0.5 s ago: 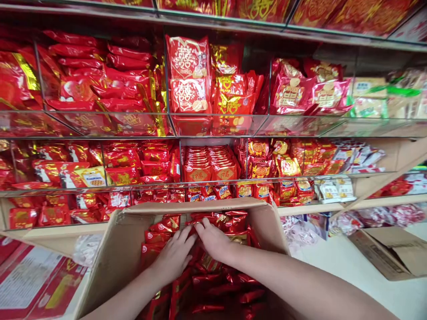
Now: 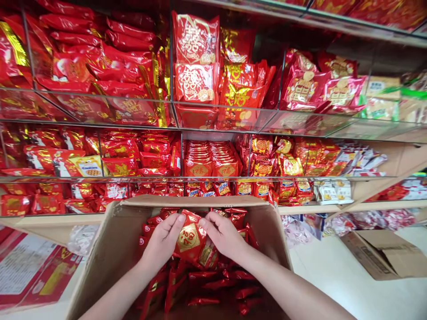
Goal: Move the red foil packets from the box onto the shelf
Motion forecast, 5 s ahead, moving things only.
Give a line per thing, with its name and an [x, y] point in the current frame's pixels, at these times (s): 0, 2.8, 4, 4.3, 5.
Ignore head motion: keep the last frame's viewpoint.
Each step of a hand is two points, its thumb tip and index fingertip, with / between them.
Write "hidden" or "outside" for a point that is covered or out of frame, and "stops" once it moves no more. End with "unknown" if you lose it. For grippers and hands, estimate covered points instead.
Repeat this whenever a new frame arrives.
left hand: [186, 219]/[188, 228] [191, 284]/[198, 277] [172, 217]/[173, 230] [170, 220]/[175, 225] [186, 243]/[179, 208]
right hand: [201, 219]/[205, 230] [198, 241]/[190, 226] [210, 213]/[207, 223] [205, 221]/[204, 236] [213, 240]/[218, 211]

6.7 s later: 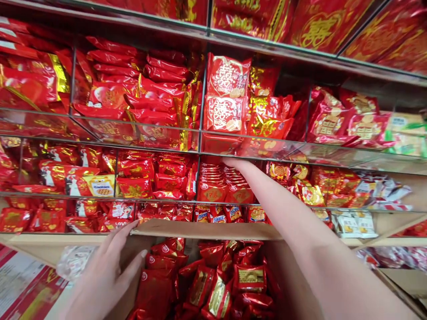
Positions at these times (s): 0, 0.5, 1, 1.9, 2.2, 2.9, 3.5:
red foil packet with gold emblem: hidden hidden hidden hidden hidden [218, 278] [221, 267]
left hand: [141, 250]/[135, 223] [144, 247]/[137, 223] [143, 247]/[136, 222] [142, 245]/[135, 218] [199, 272]/[214, 260] [204, 253]/[204, 248] [197, 250]/[198, 250]

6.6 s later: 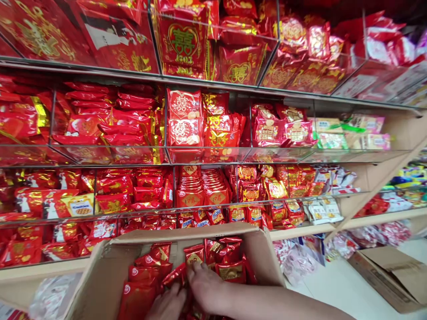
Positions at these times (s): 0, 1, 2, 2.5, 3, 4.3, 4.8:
red foil packet with gold emblem: [176, 276] [192, 287] [185, 290] [180, 264] [185, 266] hidden hidden
left hand: outside/[190, 292] [179, 255]/[182, 264] [166, 263]/[187, 255] [171, 259]/[181, 233] [170, 257]/[177, 240] unknown
right hand: [199, 313]/[188, 279] [194, 251]/[203, 265] [195, 301]/[189, 305] [197, 258]/[195, 256] [193, 272]/[195, 257] [193, 170]/[196, 166] [193, 173]/[195, 167]

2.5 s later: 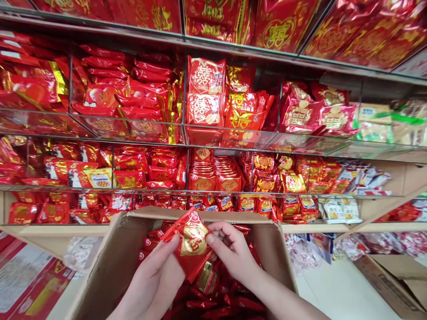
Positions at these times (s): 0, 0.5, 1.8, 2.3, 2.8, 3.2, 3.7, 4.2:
right hand: [208, 238]/[205, 236] [204, 250]/[206, 237] [205, 153]/[208, 150] [204, 158]/[207, 151] [210, 158]/[211, 154] [204, 247]/[201, 249] [216, 221]/[216, 234] [224, 221]/[224, 234]

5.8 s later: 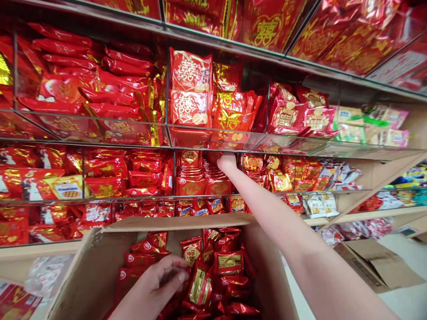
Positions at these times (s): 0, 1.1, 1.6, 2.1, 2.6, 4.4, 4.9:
left hand: [187, 271]/[191, 271] [189, 284]/[194, 282] [185, 304]/[193, 282] unknown

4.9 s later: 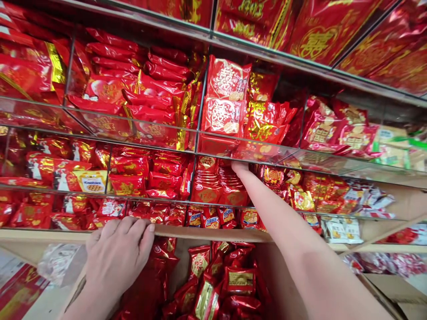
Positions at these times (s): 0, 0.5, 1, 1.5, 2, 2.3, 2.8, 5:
red foil packet with gold emblem: [240, 280] [240, 280] [225, 263] [206, 242] [208, 249] [205, 259] [205, 260] [206, 284]
left hand: [153, 226]/[143, 232] [153, 228]/[146, 231] [149, 230]/[144, 226] [201, 248]/[196, 227] [198, 240]/[196, 252] [190, 242]/[191, 255] [190, 238]/[193, 253] [204, 267]/[203, 260]

